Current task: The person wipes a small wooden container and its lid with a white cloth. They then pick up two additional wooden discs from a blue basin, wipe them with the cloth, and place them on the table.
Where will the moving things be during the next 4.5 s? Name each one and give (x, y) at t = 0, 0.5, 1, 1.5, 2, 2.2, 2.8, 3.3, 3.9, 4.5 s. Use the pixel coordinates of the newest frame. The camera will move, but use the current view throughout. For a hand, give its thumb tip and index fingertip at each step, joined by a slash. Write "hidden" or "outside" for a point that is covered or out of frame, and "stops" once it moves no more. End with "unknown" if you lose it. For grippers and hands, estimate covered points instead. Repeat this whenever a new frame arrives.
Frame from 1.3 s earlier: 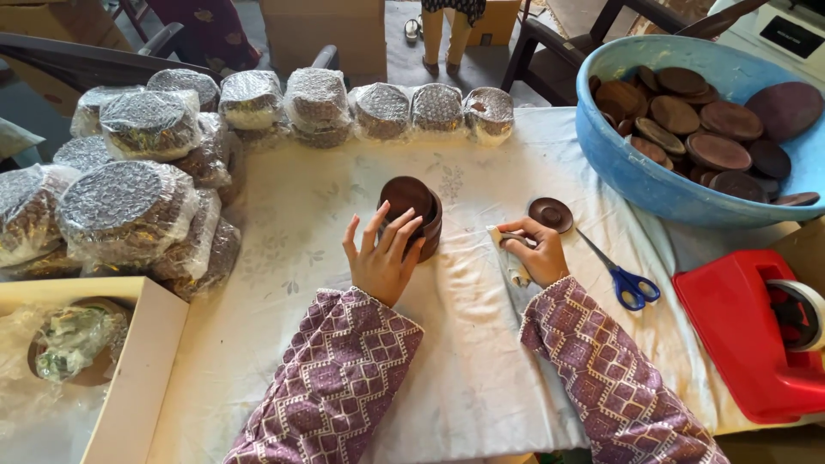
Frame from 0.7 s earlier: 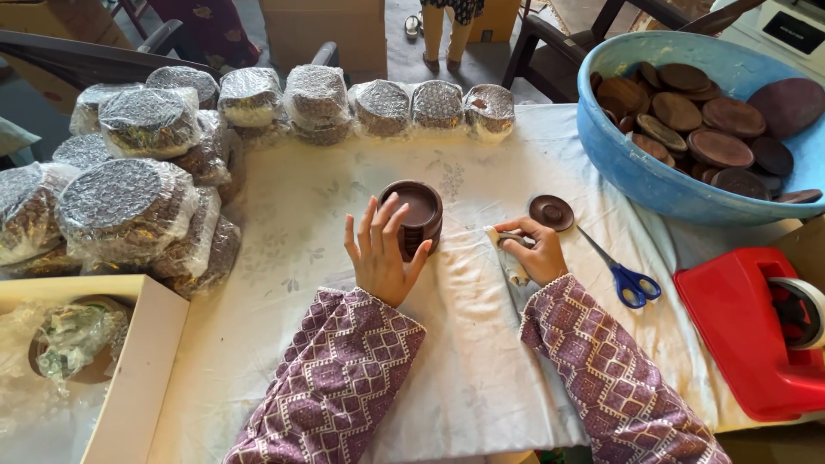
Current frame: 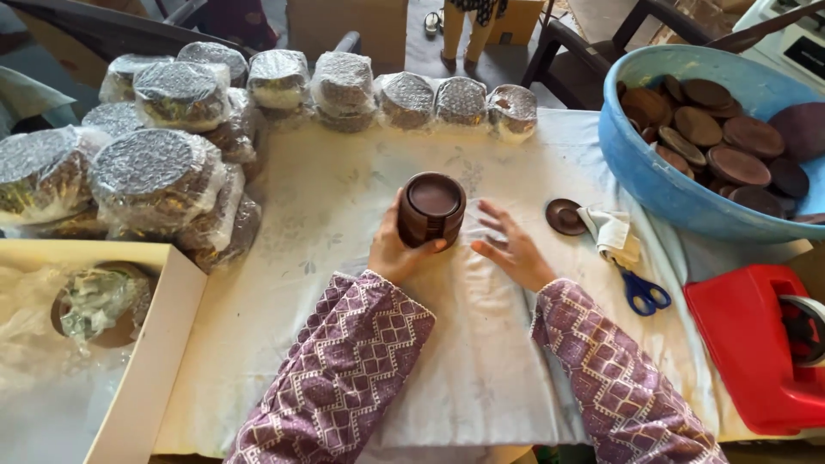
round dark wooden container with stacked discs: (431, 210) (453, 216) (453, 213) (453, 218) (453, 218) (452, 217) (456, 219) (478, 222) stops
left hand: (440, 242)/(401, 189) (441, 253)/(421, 193) (443, 253)/(419, 191) (447, 260)/(416, 194) (447, 259)/(417, 196) (446, 259)/(413, 196) (449, 260)/(422, 196) (455, 280)/(439, 210) (452, 262)/(440, 208) (452, 260)/(440, 211)
right hand: (475, 242)/(485, 200) (472, 240)/(484, 202) (470, 246)/(484, 200) (499, 221)/(495, 201) (495, 235)/(490, 215) (492, 237)/(490, 209) (470, 257)/(482, 214) (463, 259)/(497, 213) stops

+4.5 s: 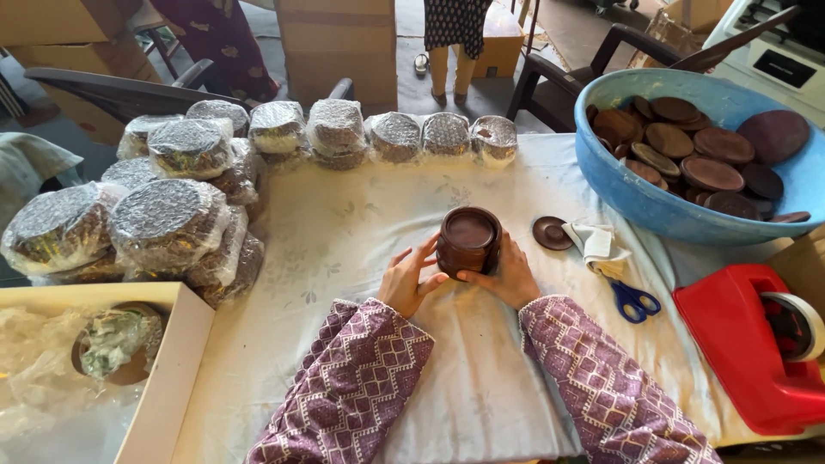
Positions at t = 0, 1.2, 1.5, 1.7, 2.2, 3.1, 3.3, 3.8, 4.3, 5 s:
round dark wooden container with stacked discs: (469, 241) (469, 242) (469, 242) (469, 245) (466, 244) (470, 237) (468, 235) (463, 219) (466, 237) (477, 229)
right hand: (460, 276)/(492, 225) (460, 279)/(491, 228) (461, 281)/(491, 231) (461, 282)/(491, 233) (463, 283)/(493, 232) (463, 280)/(495, 218) (464, 277)/(495, 218) (462, 266)/(491, 209) (463, 278)/(495, 222) (470, 282)/(510, 223)

